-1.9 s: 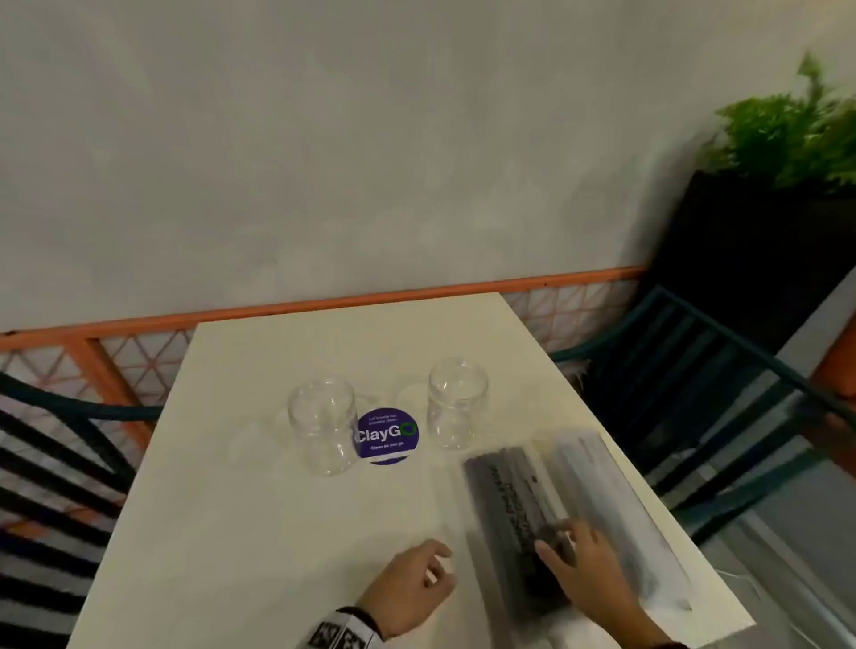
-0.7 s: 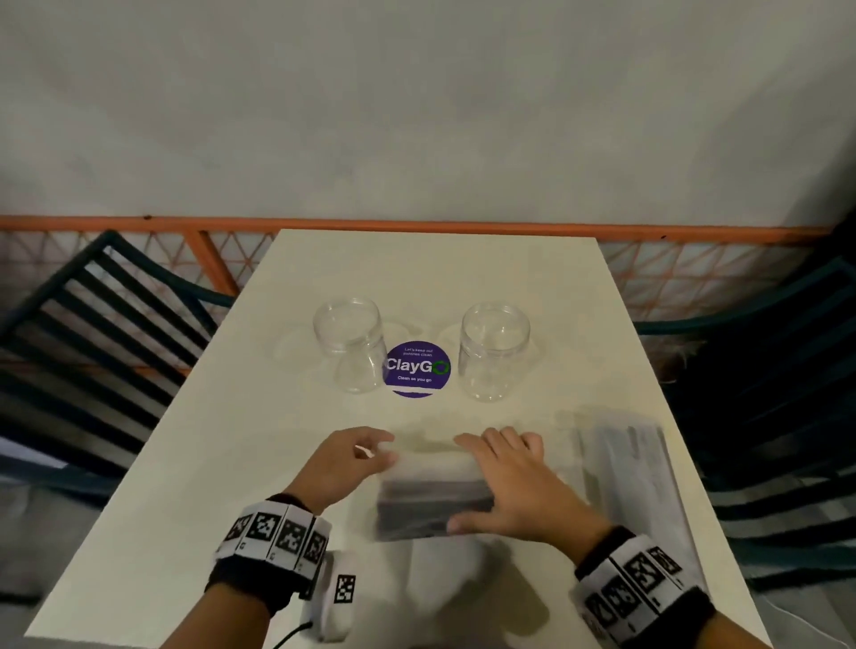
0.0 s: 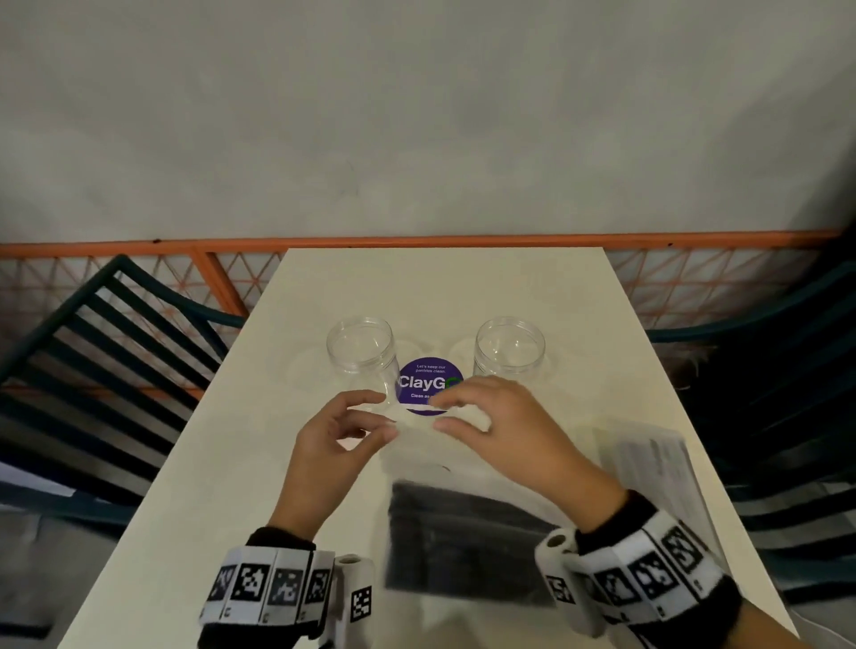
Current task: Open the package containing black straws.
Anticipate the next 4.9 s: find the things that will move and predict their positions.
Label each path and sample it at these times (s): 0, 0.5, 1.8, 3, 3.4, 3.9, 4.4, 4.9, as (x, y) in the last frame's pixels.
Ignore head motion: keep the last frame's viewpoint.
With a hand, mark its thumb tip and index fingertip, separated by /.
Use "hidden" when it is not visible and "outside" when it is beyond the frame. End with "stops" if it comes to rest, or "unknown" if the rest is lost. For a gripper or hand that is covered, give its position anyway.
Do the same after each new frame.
bundle of black straws: (471, 545) (461, 557) (433, 522) (433, 543) (420, 519) (413, 523) (401, 518) (403, 499)
translucent plastic bag with black print: (468, 515) (460, 527) (427, 476) (435, 500) (425, 469) (417, 485) (403, 484) (407, 457)
left hand: (395, 430)/(386, 400) (391, 436)/(370, 375) (434, 425)/(435, 424) (369, 446)/(375, 452) (347, 421)/(375, 427) (376, 450)/(365, 439) (332, 420)/(333, 428) (334, 403)/(367, 405)
right hand: (430, 424)/(427, 402) (417, 440)/(419, 439) (532, 420)/(528, 423) (521, 425)/(506, 417) (494, 408)/(481, 414) (503, 411)/(498, 419) (493, 419)/(490, 398) (480, 422)/(479, 401)

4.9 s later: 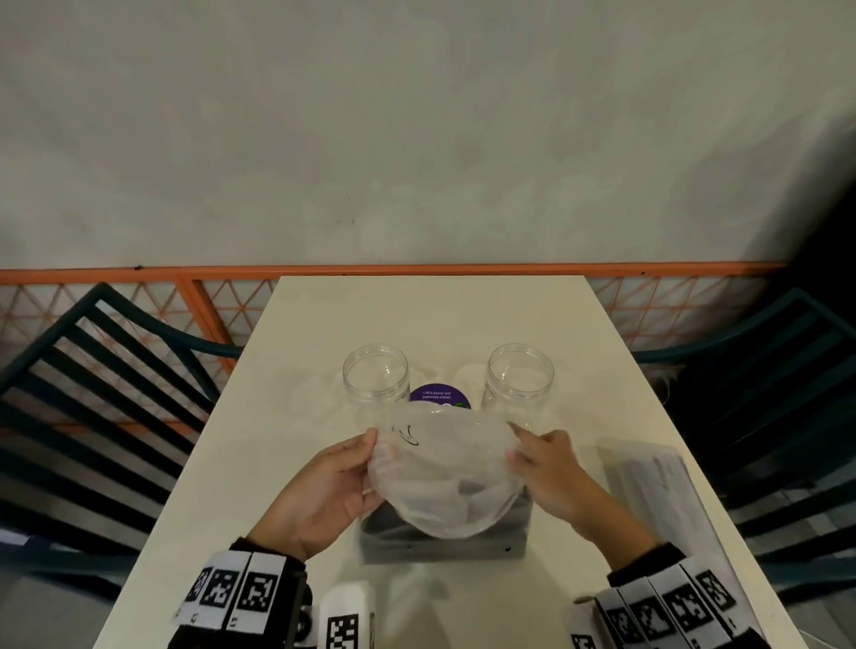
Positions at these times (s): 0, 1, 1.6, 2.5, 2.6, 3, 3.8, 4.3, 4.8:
bundle of black straws: (444, 527) (438, 496) (436, 496) (425, 516) (424, 501) (423, 503) (457, 505) (429, 500) (425, 519)
translucent plastic bag with black print: (444, 484) (438, 479) (433, 483) (426, 498) (424, 488) (423, 494) (454, 501) (421, 498) (428, 519)
left hand: (377, 434)/(406, 435) (373, 456)/(371, 440) (359, 467)/(379, 474) (344, 466)/(330, 472) (350, 460)/(351, 478) (326, 483)/(341, 479) (384, 509)/(353, 534) (357, 487)/(339, 469) (355, 499)/(361, 512)
right hand: (508, 447)/(502, 426) (514, 461)/(505, 459) (503, 461)/(496, 447) (509, 476)/(516, 479) (504, 477)/(498, 478) (511, 485)/(526, 468) (531, 457)/(543, 444) (502, 483)/(501, 488) (517, 497)/(522, 484)

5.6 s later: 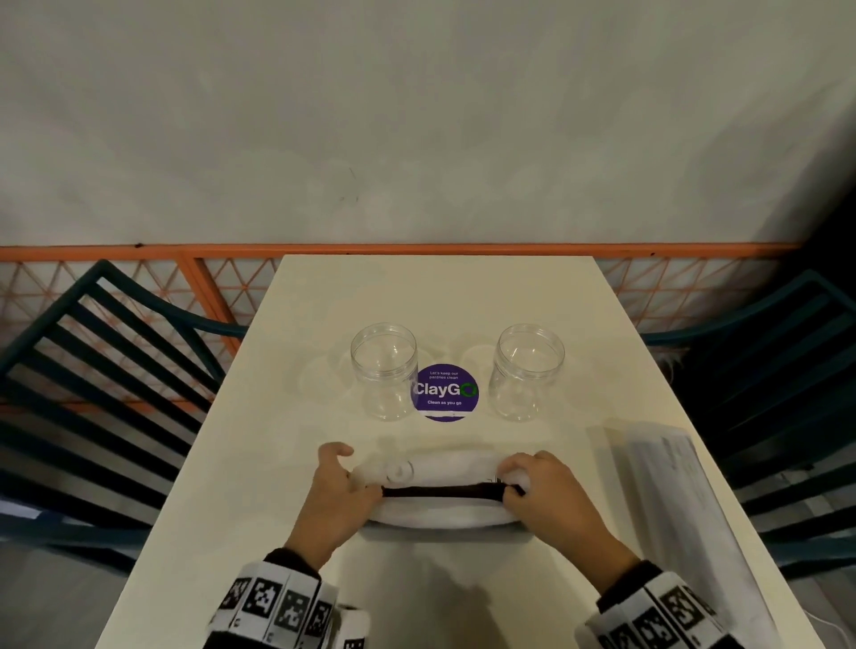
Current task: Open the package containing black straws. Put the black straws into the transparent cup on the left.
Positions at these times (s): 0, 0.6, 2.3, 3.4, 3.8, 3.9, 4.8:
bundle of black straws: (441, 495) (430, 491) (435, 488) (456, 455) (461, 447) (459, 447) (454, 444)
translucent plastic bag with black print: (439, 502) (430, 500) (433, 490) (428, 468) (432, 461) (431, 463) (431, 485)
left hand: (374, 485)/(359, 460) (371, 489)/(388, 446) (363, 443)/(374, 448) (392, 439)/(373, 451) (402, 445)/(407, 431) (404, 439)/(398, 445) (403, 454)/(396, 454)
right hand: (504, 482)/(495, 469) (469, 481)/(452, 448) (457, 485)/(454, 444) (441, 467)/(443, 397) (441, 461)/(444, 399) (440, 462)/(443, 400) (450, 509)/(453, 429)

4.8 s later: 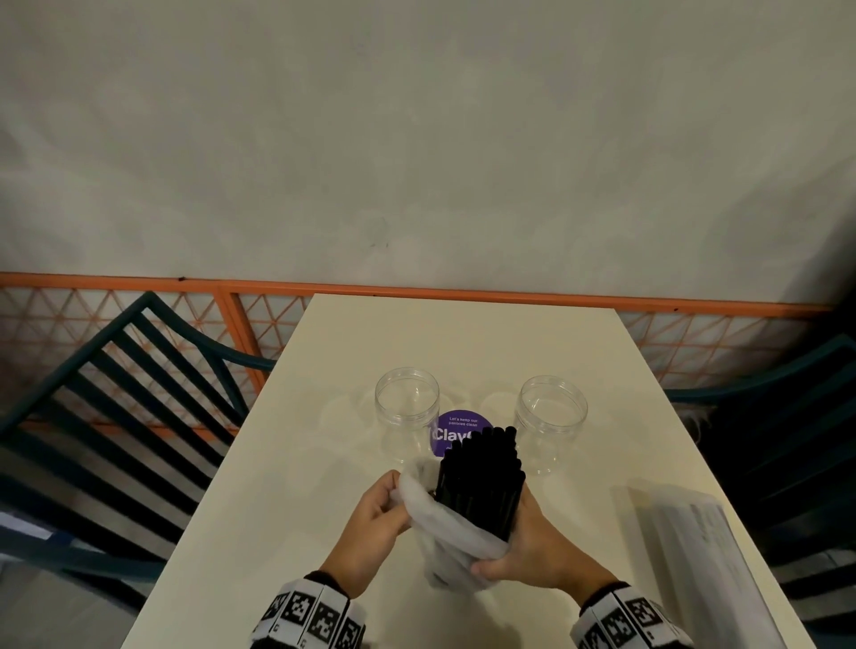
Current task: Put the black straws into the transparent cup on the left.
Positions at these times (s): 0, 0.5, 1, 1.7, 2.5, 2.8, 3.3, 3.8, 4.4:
bundle of black straws: (475, 498) (476, 506) (490, 535) (484, 507) (451, 488) (447, 469) (466, 451) (463, 457) (454, 458)
translucent plastic bag with black print: (451, 539) (459, 556) (473, 567) (466, 563) (443, 548) (449, 531) (463, 526) (470, 527) (472, 530)
left hand: (425, 504)/(417, 503) (478, 459)/(477, 389) (512, 472)/(507, 441) (496, 459)/(483, 419) (414, 499)/(391, 467) (415, 499)/(397, 481) (465, 531)/(437, 493) (467, 549)/(478, 536) (524, 564)/(424, 416)
right hand: (468, 567)/(475, 481) (469, 573)/(463, 495) (457, 574)/(460, 489) (460, 577)/(459, 489) (488, 560)/(474, 512) (488, 515)/(492, 458) (500, 520)/(515, 520) (471, 555)/(492, 489) (470, 540)/(479, 482)

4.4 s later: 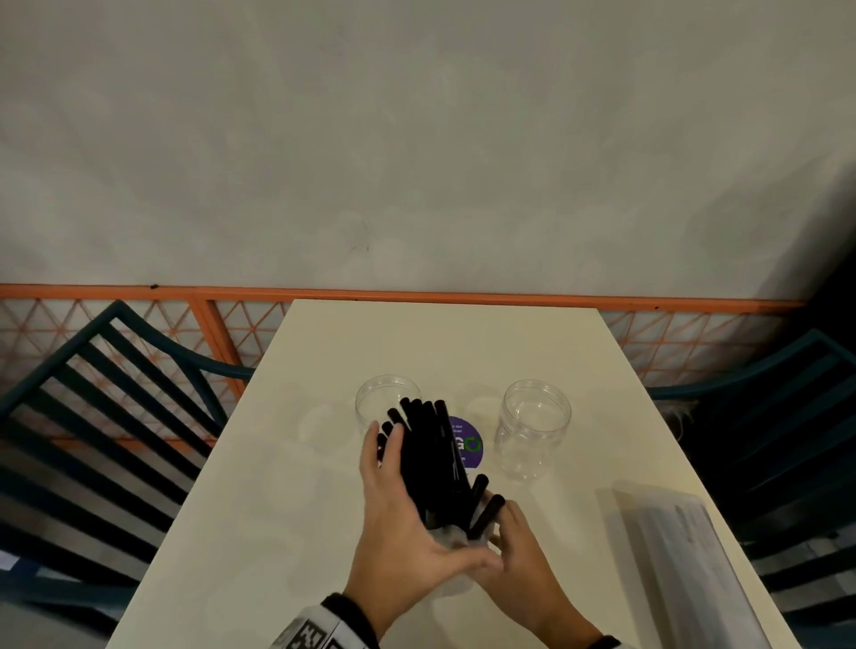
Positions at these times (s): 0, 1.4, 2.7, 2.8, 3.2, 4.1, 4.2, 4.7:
bundle of black straws: (435, 471) (474, 490) (410, 371) (412, 370) (439, 351) (395, 353) (392, 358) (381, 388)
translucent plastic bag with black print: (455, 546) (457, 559) (458, 324) (460, 325) (483, 335) (424, 287) (423, 287) (409, 306)
left hand: (508, 582)/(401, 430) (482, 466)/(495, 446) (426, 403)/(372, 362) (424, 400)/(374, 360) (442, 385)/(398, 331) (420, 380)/(372, 367) (419, 379)/(373, 372) (416, 398)/(368, 372)
right hand: (453, 555)/(463, 492) (469, 547)/(461, 515) (434, 367)/(422, 341) (442, 366)/(427, 338) (473, 346)/(453, 314) (381, 316)/(373, 313) (380, 324)/(373, 318) (365, 363)/(351, 350)

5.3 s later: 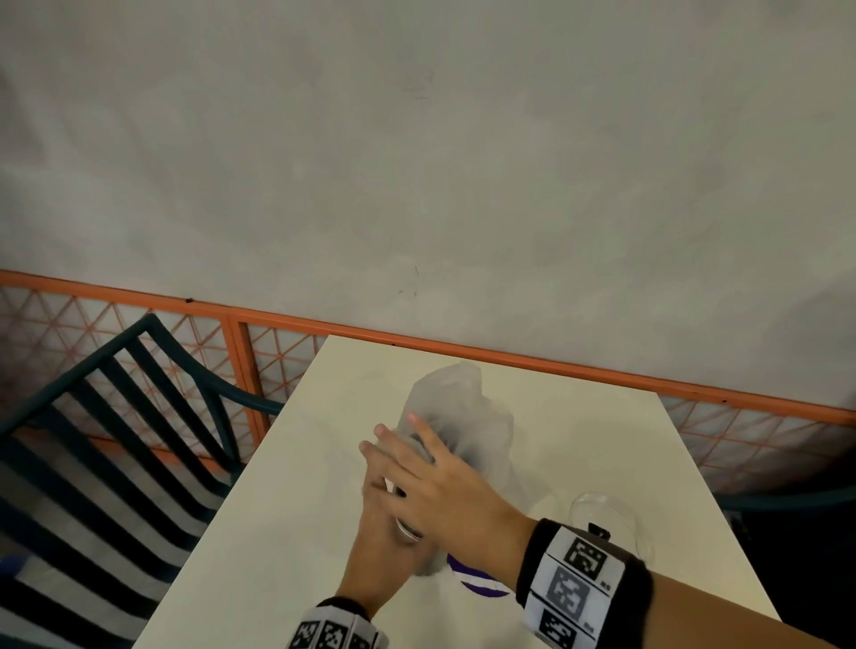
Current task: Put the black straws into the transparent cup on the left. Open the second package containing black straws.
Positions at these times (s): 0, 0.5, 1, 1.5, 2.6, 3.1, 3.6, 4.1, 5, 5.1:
bundle of black straws: (431, 448) (429, 491) (432, 499) stops
translucent plastic bag with black print: (461, 422) (471, 429) (460, 416) (479, 424) outside outside outside outside outside outside
left hand: (445, 530)/(403, 458) (418, 471)/(431, 425) (424, 453)/(426, 420) (414, 421)/(416, 430) outside outside outside outside outside outside
right hand: (431, 533)/(393, 486) (470, 566)/(465, 532) (479, 461)/(474, 437) (510, 484)/(520, 413) outside outside outside outside outside outside

